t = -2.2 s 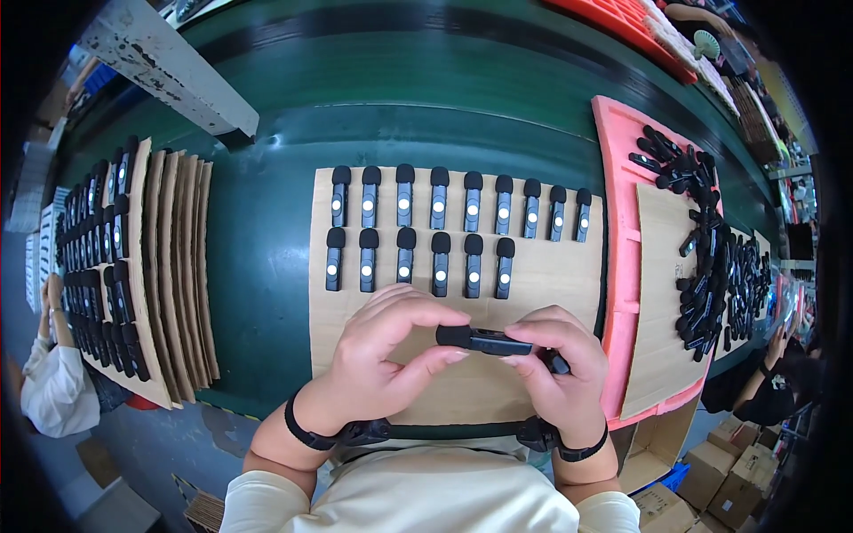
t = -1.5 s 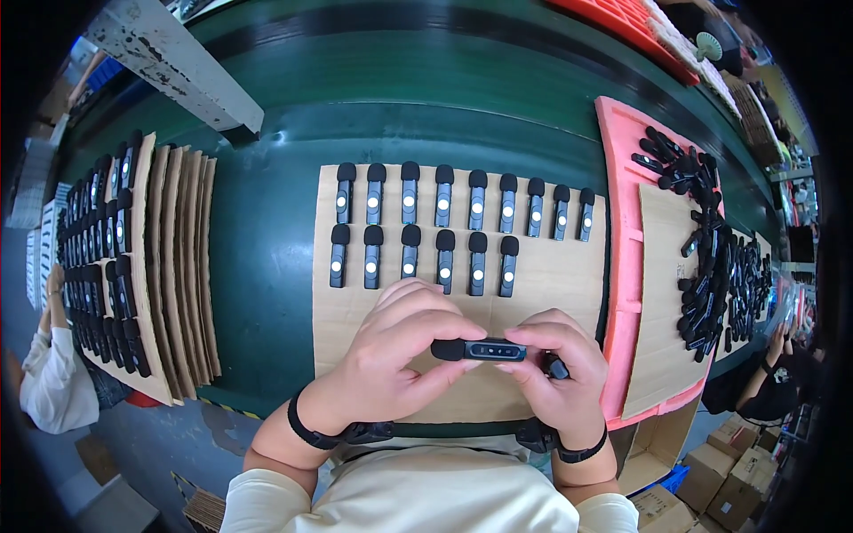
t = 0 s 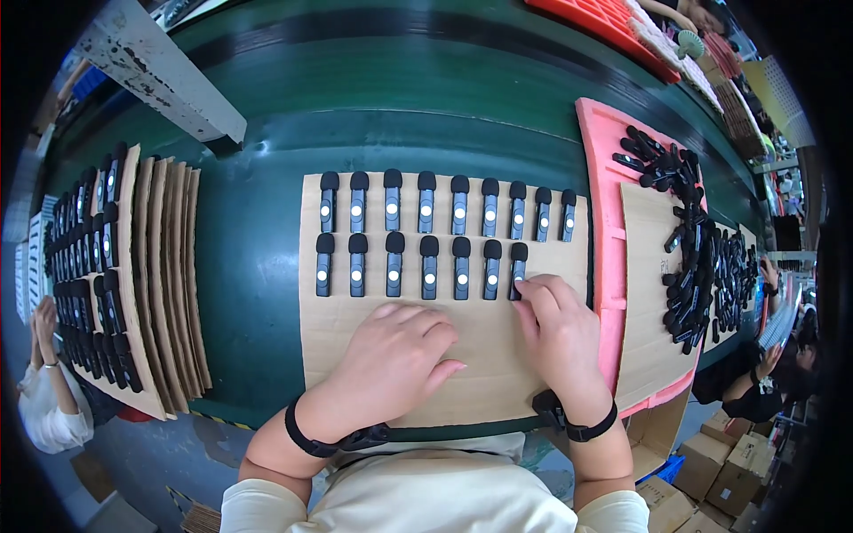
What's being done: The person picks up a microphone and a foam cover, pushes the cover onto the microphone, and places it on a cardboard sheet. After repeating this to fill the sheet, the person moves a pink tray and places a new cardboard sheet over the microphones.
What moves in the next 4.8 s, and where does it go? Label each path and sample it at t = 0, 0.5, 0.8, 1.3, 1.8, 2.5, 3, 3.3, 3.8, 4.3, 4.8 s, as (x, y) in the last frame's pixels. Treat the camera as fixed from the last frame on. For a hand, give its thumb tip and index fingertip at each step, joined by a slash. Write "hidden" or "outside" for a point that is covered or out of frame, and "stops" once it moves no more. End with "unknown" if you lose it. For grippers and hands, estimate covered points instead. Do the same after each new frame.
black microphone with foam cover: hidden (515, 358) (487, 348) (486, 354) (480, 352) (478, 359) (484, 364) (539, 313) (542, 284) (551, 266) (551, 266)
left hand: (456, 366)/(449, 342) (481, 384)/(477, 349) (466, 370)/(471, 335) (465, 369)/(472, 333) (463, 365)/(475, 333) (461, 360)/(469, 341) (466, 369)/(473, 342) (472, 374)/(469, 338) (459, 374)/(457, 345) stops
right hand: (523, 308)/(523, 290) (543, 314)/(516, 284) (529, 352)/(507, 302) (485, 362)/(493, 336) (482, 360)/(494, 333) (484, 373)/(497, 348) (475, 373)/(485, 352) (530, 330)/(537, 307) (543, 320)/(544, 299) (583, 291)/(593, 259) (658, 178)/(669, 151)

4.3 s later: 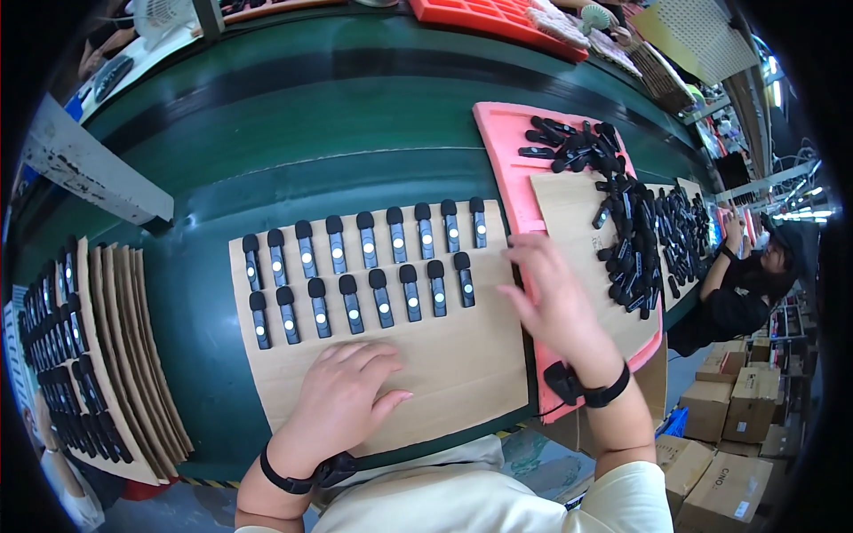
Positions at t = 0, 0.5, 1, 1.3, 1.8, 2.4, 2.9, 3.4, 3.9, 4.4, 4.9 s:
black microphone with foam cover: hidden hidden hidden (560, 124) (475, 290) (374, 354) (392, 356) (383, 368) (381, 376) (394, 374) (425, 336)
black microphone with foam cover: hidden hidden hidden hidden (471, 301) (479, 306) (460, 348) (463, 367) (460, 374) (457, 381) (475, 372)
left hand: (403, 395)/(395, 370) (404, 393)/(395, 368) (408, 394)/(397, 367) (411, 391)/(399, 366) (415, 388)/(398, 361) (363, 367)/(352, 338) (380, 377)/(368, 355) (392, 385)/(375, 353) (390, 387)/(378, 364) (388, 378)/(384, 353) (400, 379)/(392, 345)
right hand: (512, 290)/(512, 257) (573, 159)/(580, 130) (542, 144)/(543, 125) (557, 130)/(561, 113) (474, 314)/(473, 265) (461, 309)/(457, 266) (405, 366)/(402, 335) (406, 376)/(400, 342) (401, 385)/(401, 350) (406, 382)/(396, 363) (448, 355)/(441, 324)

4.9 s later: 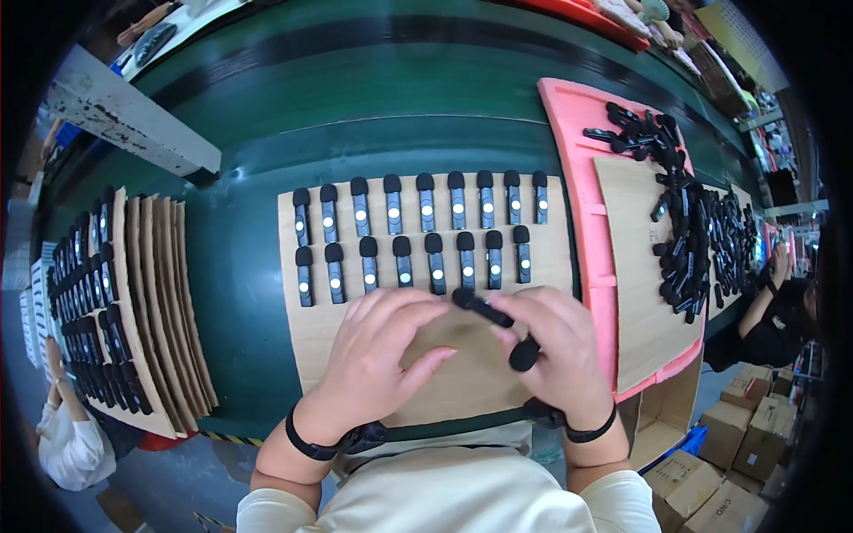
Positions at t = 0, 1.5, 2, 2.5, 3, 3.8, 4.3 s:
black microphone with foam cover: (482, 308) (548, 253) stops
black microphone with foam cover: (525, 353) (460, 347) (453, 355) (450, 350) (452, 352) (447, 347) (449, 361)
left hand: (445, 352)/(443, 314) (446, 371)/(442, 337) (450, 373)/(441, 333) (441, 366)/(440, 330) (441, 361)/(444, 335) (438, 360)/(438, 342) (439, 361)/(446, 340)
right hand: (498, 332)/(497, 298) (460, 358)/(451, 312) (463, 363)/(464, 336) (463, 368)/(467, 335) (459, 359)/(466, 329) (462, 359)/(474, 330) (447, 382)/(454, 355)

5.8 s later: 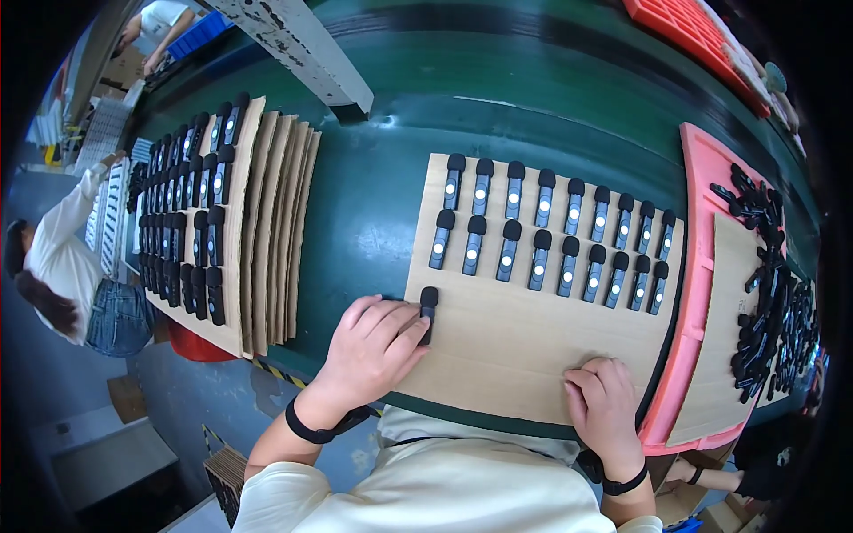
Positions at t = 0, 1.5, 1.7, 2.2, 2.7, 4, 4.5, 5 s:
black microphone with foam cover: (426, 314) (426, 293) stops
black microphone with foam cover: hidden (717, 194) (716, 191) (721, 167) (600, 332) (565, 430) (554, 460) (552, 469)
black microphone with foam cover: hidden hidden hidden hidden (633, 343) (630, 445) (619, 469) (615, 473)
black microphone with foam cover: hidden hidden hidden hidden (618, 365) (614, 459) (602, 481) (598, 486)
left hand: (413, 344)/(424, 323) (444, 376)/(451, 353) (445, 373)/(452, 350) (455, 366)/(463, 348) (549, 367)/(578, 326) (536, 437)/(552, 418) (542, 465)/(554, 455) (535, 468)/(552, 467)
right hand: (570, 388)/(574, 375) (733, 213)/(736, 174) (730, 205)/(725, 171) (722, 187)/(727, 171) (591, 383)/(595, 334) (571, 446)/(599, 430) (560, 467)/(588, 455) (559, 470)/(586, 462)

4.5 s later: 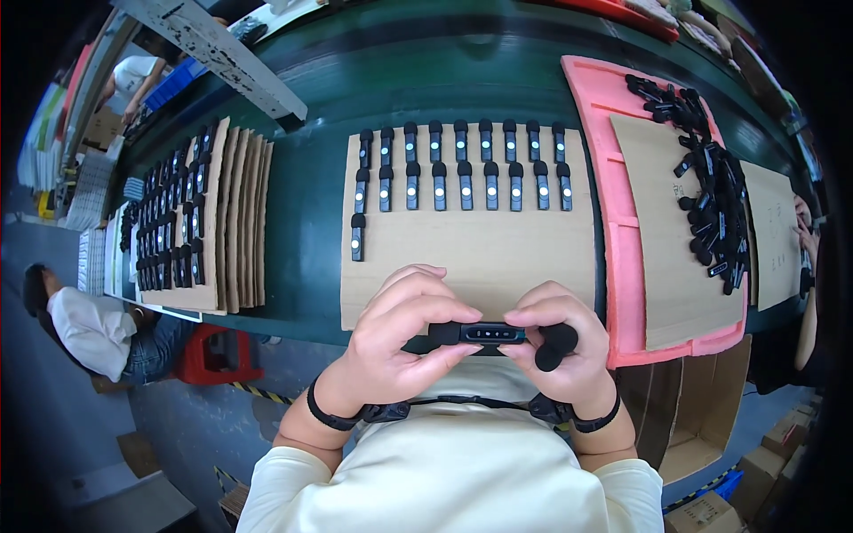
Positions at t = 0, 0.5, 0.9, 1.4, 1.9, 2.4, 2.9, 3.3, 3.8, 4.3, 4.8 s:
black microphone with foam cover: (477, 333) (480, 345) (479, 305) (381, 240) (385, 239) (382, 231) stops
black microphone with foam cover: (561, 337) (561, 351) (523, 298) (512, 265) (513, 266) (451, 283) (429, 253) (448, 264) (445, 275) (439, 277) (452, 284)
black microphone with foam cover: (548, 356) (547, 365) (516, 330) (521, 295) (525, 297) (524, 300) (524, 305) (524, 299) (526, 310) (520, 312) (513, 316)
left hand: (472, 347)/(470, 320) (467, 353)/(472, 334) (462, 316)/(474, 291) (370, 270)/(378, 245) (382, 280)/(387, 252) (436, 303)/(432, 265) (422, 284)/(421, 259) (437, 293)/(436, 262) (447, 313)/(442, 276) (444, 309)/(440, 283) (449, 311)/(454, 283)
right hand: (496, 351)/(508, 316) (499, 357)/(513, 329) (477, 326)/(486, 294) (494, 302)/(499, 277) (497, 303)/(503, 280) (465, 308)/(450, 240) (490, 311)/(476, 253) (473, 304)/(465, 268) (470, 312)/(472, 274) (464, 313)/(468, 276) (465, 316)/(465, 286)

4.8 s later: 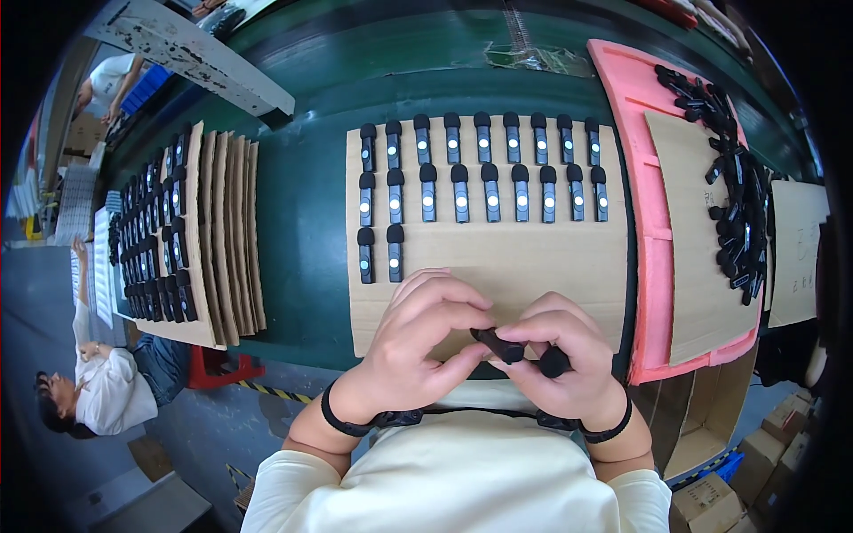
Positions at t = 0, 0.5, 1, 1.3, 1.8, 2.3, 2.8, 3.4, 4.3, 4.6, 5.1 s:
black microphone with foam cover: (497, 345) (435, 285) (432, 272) (430, 251) stops
black microphone with foam cover: (554, 361) (551, 326) (549, 320) (545, 322) (486, 327) (483, 329) (486, 333) (485, 329) (467, 272) (472, 248) (463, 254)
left hand: (480, 348)/(488, 322) (425, 303)/(434, 282) (425, 305)/(433, 281) (426, 290)/(430, 259) (477, 349)/(477, 312) (472, 341)/(463, 307) (469, 345)/(471, 313) (475, 338)/(472, 310) (427, 291)/(432, 268) (430, 289)/(435, 266) (424, 291)/(422, 275)
right hand: (499, 357)/(504, 332) (511, 330)/(515, 304) (520, 320)/(521, 308) (519, 323)/(519, 306) (472, 338)/(468, 282) (485, 338)/(481, 311) (491, 341)/(491, 310) (491, 339)/(494, 314) (480, 309)/(470, 289) (480, 291)/(470, 270) (619, 265)/(620, 232)

